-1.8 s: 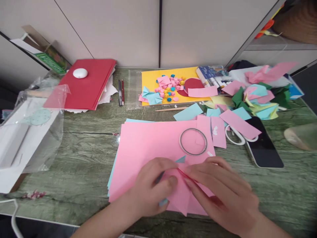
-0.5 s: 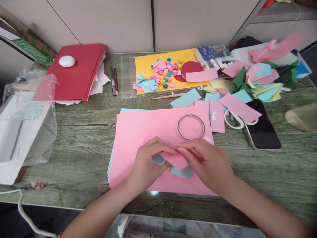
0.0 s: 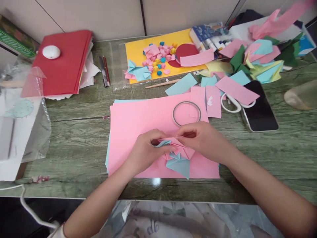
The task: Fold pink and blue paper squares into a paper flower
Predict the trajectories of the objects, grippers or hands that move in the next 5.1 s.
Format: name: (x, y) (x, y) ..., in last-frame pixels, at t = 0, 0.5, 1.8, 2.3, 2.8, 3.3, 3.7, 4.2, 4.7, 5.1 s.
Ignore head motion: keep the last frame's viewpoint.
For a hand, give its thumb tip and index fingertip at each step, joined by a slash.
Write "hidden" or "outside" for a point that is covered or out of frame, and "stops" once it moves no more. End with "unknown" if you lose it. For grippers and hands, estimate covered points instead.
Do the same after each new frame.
pink and blue folded paper flower: (176, 155) (176, 156) (171, 148) (172, 146) (172, 146) (171, 147) (169, 143) (167, 140) (167, 141) (167, 138)
left hand: (176, 148)/(171, 148) (177, 149)/(167, 149) (170, 142)/(160, 145) (170, 143)/(167, 143) (170, 144)/(168, 145) (171, 143)/(168, 142) (164, 139)/(165, 137) (164, 141)/(165, 130) (164, 140)/(169, 136) (165, 138)/(166, 128)
right hand: (177, 138)/(177, 146) (180, 141)/(178, 147) (175, 143)/(165, 125) (174, 141)/(164, 127) (176, 144)/(162, 130) (176, 142)/(160, 129) (175, 137)/(167, 118) (175, 132)/(167, 118) (176, 134)/(164, 123) (177, 130)/(171, 111)

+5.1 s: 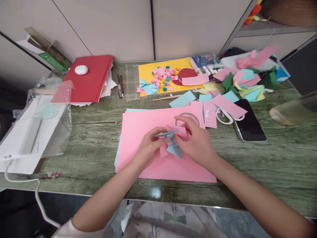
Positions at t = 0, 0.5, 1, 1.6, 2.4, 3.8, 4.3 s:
pink and blue folded paper flower: (171, 140) (170, 140) (173, 141) (171, 137) (176, 135) (174, 134) (171, 134)
left hand: (170, 140)/(170, 132) (172, 140)/(174, 140) (167, 134)/(175, 130) (162, 132)/(169, 132) (175, 145)/(175, 128) (175, 146)/(166, 124) (165, 137)/(163, 124)
right hand: (179, 135)/(175, 119) (180, 134)/(170, 122) (181, 135)/(172, 115) (184, 131)/(188, 108) (180, 132)/(179, 123) (178, 133)/(176, 123) (176, 134)/(174, 129)

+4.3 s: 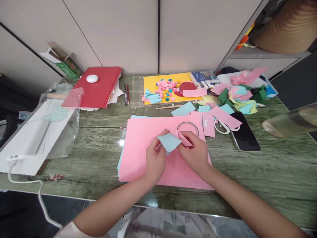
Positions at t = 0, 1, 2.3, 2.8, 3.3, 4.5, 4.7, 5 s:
left hand: (168, 143)/(167, 131) (169, 141)/(163, 134) (169, 141)/(170, 139) (169, 142)/(163, 137) (166, 138)/(163, 141) (168, 141)/(171, 135) (168, 145)/(174, 136) (168, 145)/(174, 139)
right hand: (178, 141)/(176, 136) (183, 140)/(178, 138) (180, 140)/(175, 138) (179, 140)/(176, 139) (177, 139)/(190, 119) (178, 141)/(172, 133) (181, 140)/(172, 133) (181, 141)/(177, 134)

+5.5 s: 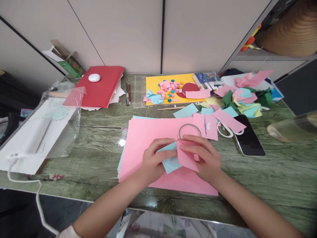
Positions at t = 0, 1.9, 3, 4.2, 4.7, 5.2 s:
pink and blue folded paper flower: (178, 156) (174, 139) stops
thin white tape roll: (190, 133) (199, 138) (200, 116) (174, 147) (176, 143) (176, 144)
right hand: (187, 152)/(183, 147) (206, 127)/(199, 126) (206, 132)/(200, 131) (191, 154)/(183, 143) (196, 162)/(184, 158) (194, 162)/(187, 157)

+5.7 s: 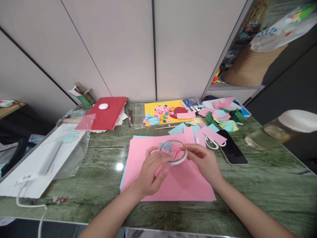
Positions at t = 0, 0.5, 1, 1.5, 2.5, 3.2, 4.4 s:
thin white tape roll: (173, 152) (173, 157) (163, 151) (161, 151) (161, 151) (162, 151) (161, 153)
left hand: (168, 170)/(174, 160) (171, 169)/(174, 171) (169, 165)/(171, 164) (168, 163)/(169, 164) stops
right hand: (186, 151)/(182, 148) (185, 154)/(179, 144) (181, 163)/(176, 158) (180, 166)/(174, 153) (179, 168)/(173, 158) (179, 166)/(174, 157) (182, 163)/(173, 158)

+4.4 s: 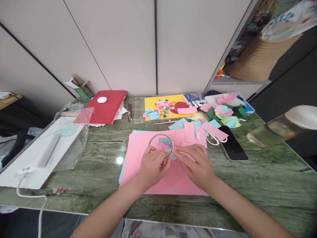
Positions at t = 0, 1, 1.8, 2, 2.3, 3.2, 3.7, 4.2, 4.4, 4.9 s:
pink and blue folded paper flower: (168, 147) (168, 147) (168, 149) (165, 150) (160, 159) (152, 140) (146, 142) stops
thin white tape roll: (161, 148) (155, 141) (141, 132) stops
small piece of white tape: (174, 151) (186, 144) hidden hidden hidden (165, 158) (151, 165) (160, 146) stops
left hand: (168, 157)/(169, 159) (164, 153)/(164, 153) (163, 145)/(164, 145) (162, 150)/(167, 150) (163, 158)/(168, 161) (158, 148)/(160, 149) (157, 145)/(156, 147) (159, 147)/(158, 147) (160, 148)/(157, 147) (160, 148)/(160, 144)
right hand: (182, 158)/(172, 153) (187, 145)/(186, 146) (180, 141)/(185, 130) (181, 144)/(190, 129) (176, 147)/(181, 131) (163, 160)/(163, 163) (160, 166)/(149, 169) (166, 153)/(160, 147) stops

